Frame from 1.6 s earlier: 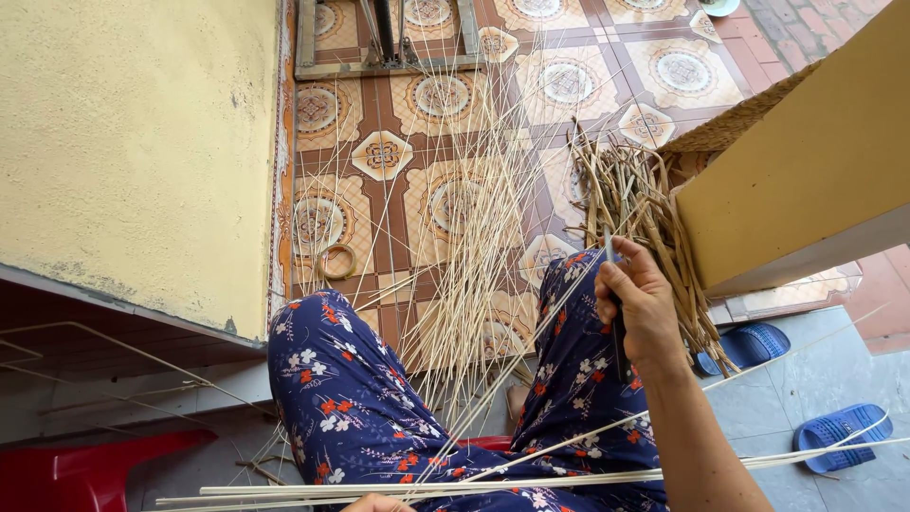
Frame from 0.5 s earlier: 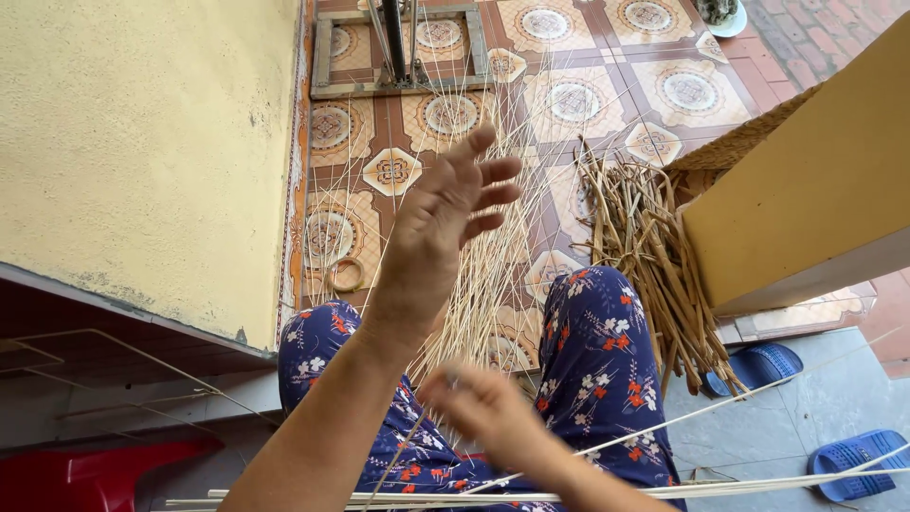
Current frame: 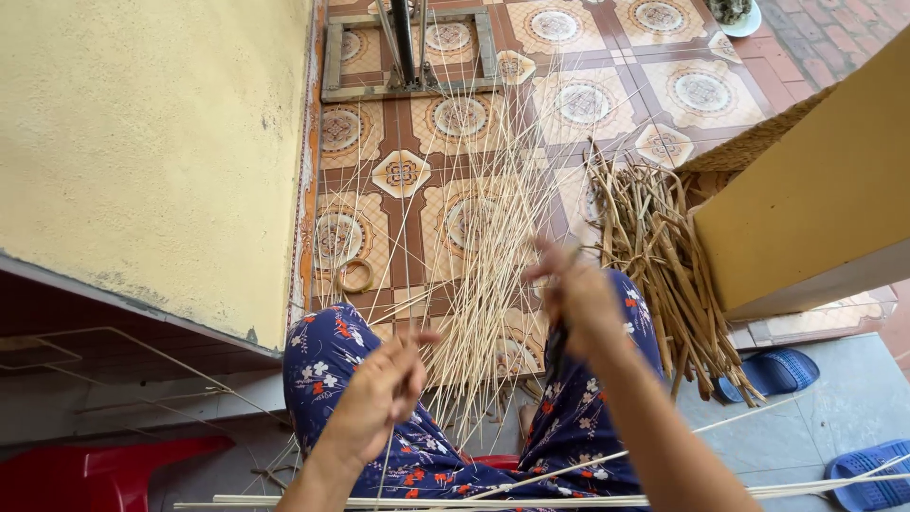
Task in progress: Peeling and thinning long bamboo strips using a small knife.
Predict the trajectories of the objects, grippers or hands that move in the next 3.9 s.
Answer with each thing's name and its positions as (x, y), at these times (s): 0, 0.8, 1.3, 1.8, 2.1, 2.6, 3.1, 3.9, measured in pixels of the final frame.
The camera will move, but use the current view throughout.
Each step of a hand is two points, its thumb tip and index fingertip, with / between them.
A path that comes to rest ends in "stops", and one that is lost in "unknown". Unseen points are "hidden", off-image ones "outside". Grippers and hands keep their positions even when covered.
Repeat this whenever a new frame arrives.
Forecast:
small black-handled knife: (560, 320) (512, 323) (526, 359) (605, 409) (629, 418) (484, 441) (498, 375) (545, 383)
long pale bamboo strip: hidden hidden hidden (525, 496) (500, 411) (466, 232) (457, 347) (459, 260)
left hand: (418, 348)/(441, 342) (457, 332)/(454, 308) (482, 505)/(490, 495) (504, 503)/(503, 494) (441, 436)/(445, 435) (443, 253)/(456, 244) (461, 304)/(461, 296) (459, 357)/(472, 346)
right hand: (552, 252)/(523, 263) (486, 275)/(479, 290) (497, 306)/(479, 309) (588, 360)/(550, 356) (616, 366)/(576, 357) (450, 411)/(430, 386) (469, 334)/(462, 355) (543, 334)/(511, 312)

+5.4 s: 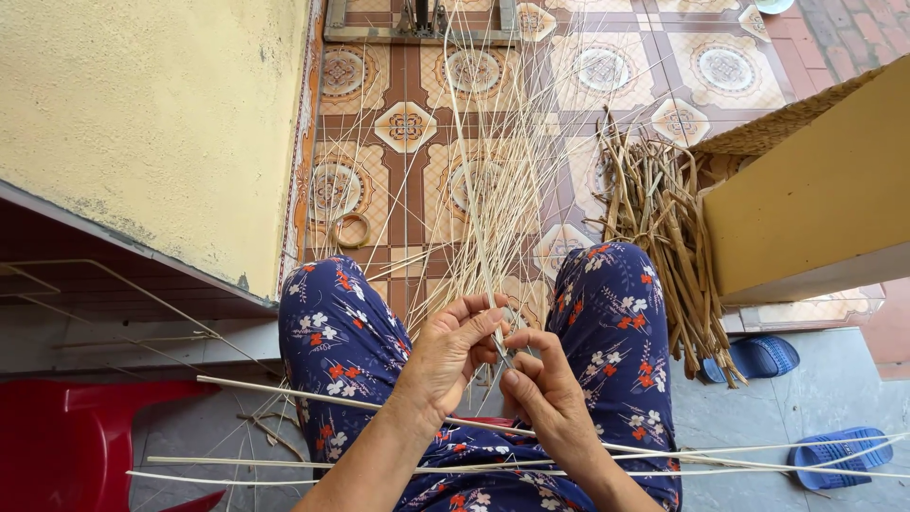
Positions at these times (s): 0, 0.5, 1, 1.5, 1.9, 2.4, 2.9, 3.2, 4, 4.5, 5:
small black-handled knife: (510, 370) (504, 371) (511, 352) (515, 349) (499, 359) (484, 374) (525, 323) (490, 351) (540, 316) (523, 334) (560, 313)
long pale bamboo strip: (479, 242) (472, 244) (497, 246) (497, 243) (504, 260) (497, 271) (540, 287) (520, 290) (549, 302) (543, 305) (551, 318)
long pale bamboo strip: (505, 430) (505, 430) (494, 363) (494, 411) (513, 469) stops
left hand: (495, 312)/(502, 303) (482, 313)/(494, 324) (480, 339)/(488, 345) (438, 403)/(442, 399) (440, 417)/(438, 405) (463, 384)/(462, 403) (407, 500)/(417, 503) (463, 389)/(481, 398) (396, 461)/(414, 471) (484, 371)/(491, 396) unknown
right hand: (507, 373)/(506, 345) (500, 380)/(499, 349) (507, 361)/(503, 333) (514, 360)/(507, 337) (493, 370)/(486, 343) (482, 381)/(472, 347) (521, 334)/(516, 306) (490, 366)/(486, 332) (536, 331)/(533, 316) (521, 350)/(516, 327) (556, 322)/(551, 304)

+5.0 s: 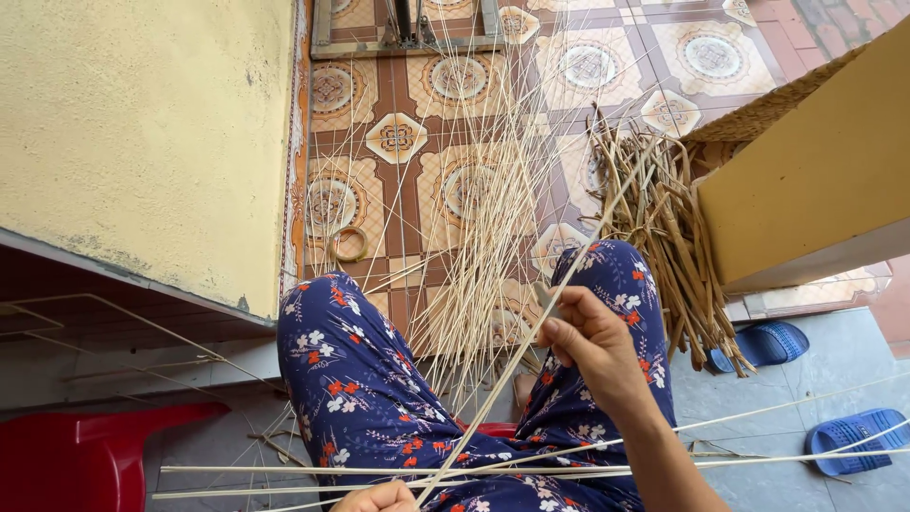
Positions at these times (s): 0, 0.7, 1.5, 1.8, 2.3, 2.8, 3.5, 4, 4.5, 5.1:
small black-handled knife: (552, 310) (531, 319) (528, 318) (533, 315) (561, 296) (524, 328) (590, 293) (459, 419) (590, 286) (503, 375)
long pale bamboo strip: (543, 316) (520, 334) (515, 338) (515, 340) (523, 342) (508, 351) (482, 383) (443, 363) (459, 386) (448, 351)
right hand: (549, 320)/(543, 302) (526, 337)/(521, 316) (527, 333)/(523, 318) (533, 329)/(531, 310) (554, 306)/(549, 289) (525, 342)/(523, 319) (577, 305)/(569, 288) (441, 433)/(428, 427) (566, 231)/(560, 238) (471, 324)/(459, 316)

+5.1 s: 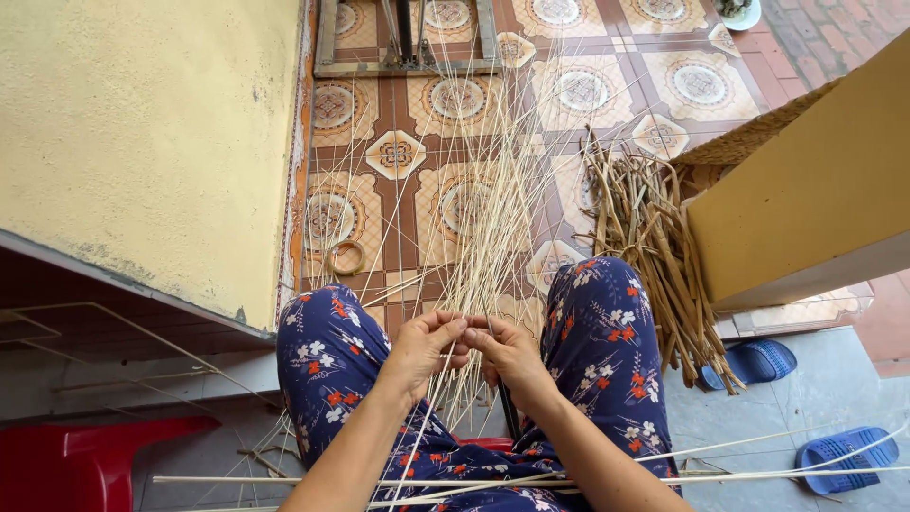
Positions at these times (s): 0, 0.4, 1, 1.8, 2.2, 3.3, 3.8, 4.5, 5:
small black-handled knife: (502, 384) (497, 416) (527, 370) (540, 355) (539, 341) (531, 355) (540, 382) (561, 417) (541, 428)
long pale bamboo strip: (448, 358) (439, 358) (474, 359) (494, 348) (494, 333) (483, 311) (505, 301) (512, 333) (495, 330)
left hand: (460, 320)/(465, 322) (457, 318)/(453, 318) (437, 320)/(450, 313) (483, 351)/(487, 356) (459, 315)/(471, 314) (463, 348)/(474, 339) (484, 313)/(490, 288) (500, 370)/(501, 348) (500, 380)/(503, 353)
right hand: (471, 332)/(459, 325) (456, 359)/(450, 351) (520, 312)/(508, 315) (510, 308)/(501, 320) (519, 292)/(499, 292) (509, 304)/(488, 296) (506, 347)/(501, 366) (552, 369)/(524, 345) (536, 407)/(531, 346)

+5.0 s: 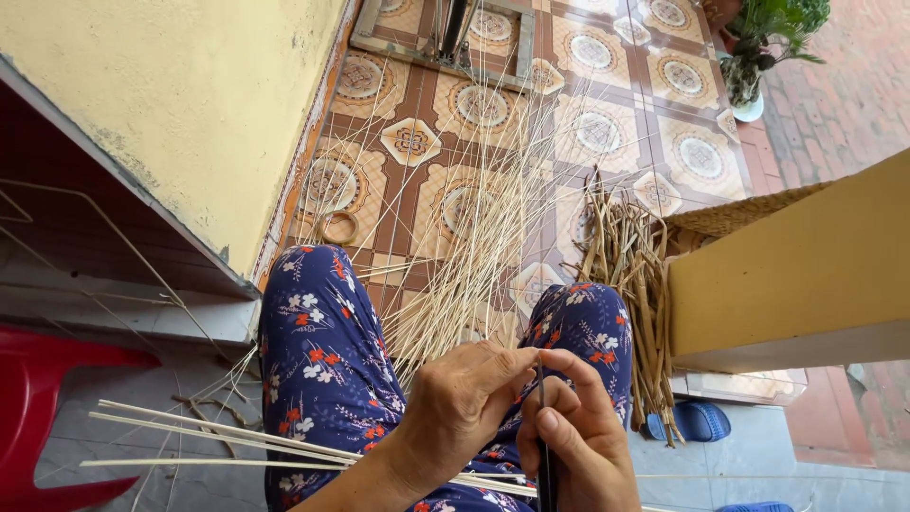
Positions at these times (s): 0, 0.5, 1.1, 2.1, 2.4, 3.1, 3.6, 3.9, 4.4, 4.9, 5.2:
small black-handled knife: (545, 434) (542, 428) (540, 431) (535, 430) (532, 431) (535, 443) (506, 397) (496, 422) (540, 405) (518, 406) (522, 412)
long pale bamboo strip: (523, 327) (521, 328) (520, 330) (520, 329) (521, 323) (533, 292) (545, 302) (524, 303) (548, 320) (524, 342) (547, 328)
left hand: (521, 377)/(536, 350) (518, 375)/(532, 348) (519, 378)/(534, 349) (516, 375)/(531, 354) (513, 368)/(531, 348) (519, 372)/(523, 361) (476, 377)/(476, 405) (466, 401)/(461, 424) (433, 478)/(422, 495) (457, 423)/(465, 437) (492, 393)/(490, 424)
right hand: (546, 412)/(547, 352) (545, 408)/(539, 355) (540, 409)/(540, 358) (539, 399)/(537, 361) (539, 396)/(536, 361) (533, 401)/(529, 360) (495, 402)/(503, 363) (484, 409)/(473, 368) (529, 375)/(519, 349) (509, 390)/(505, 359) (513, 394)/(506, 360)

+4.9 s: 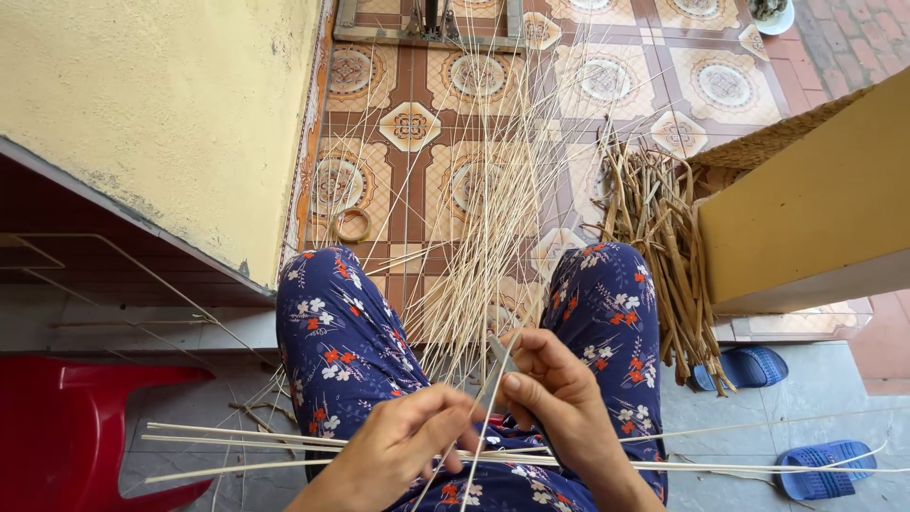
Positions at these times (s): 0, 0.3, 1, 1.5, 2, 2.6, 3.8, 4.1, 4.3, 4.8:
small black-handled knife: (523, 390) (526, 396) (541, 382) (516, 388) (518, 393) (552, 377) (520, 392) (524, 384) (522, 384) (543, 367)
long pale bamboo strip: (522, 324) (541, 307) (545, 313) (534, 327) (525, 327) (544, 330) (530, 340) (521, 353) (518, 356) (527, 351)
left hand: (461, 415)/(473, 427) (491, 381)/(494, 412) (433, 451)/(427, 481) (487, 379)/(495, 405) (460, 425)/(461, 447) (417, 489)/(423, 502) (500, 392)/(505, 400) (484, 407)/(487, 424) (468, 425)/(471, 443) (446, 478)/(449, 488)
right hand: (512, 375)/(505, 344) (514, 379)/(506, 345) (528, 359)/(523, 338) (511, 377)/(504, 349) (506, 379)/(498, 359) (540, 354)/(535, 338) (519, 396)/(509, 363) (522, 388)/(509, 363) (520, 385)/(510, 360) (539, 362)/(530, 342)

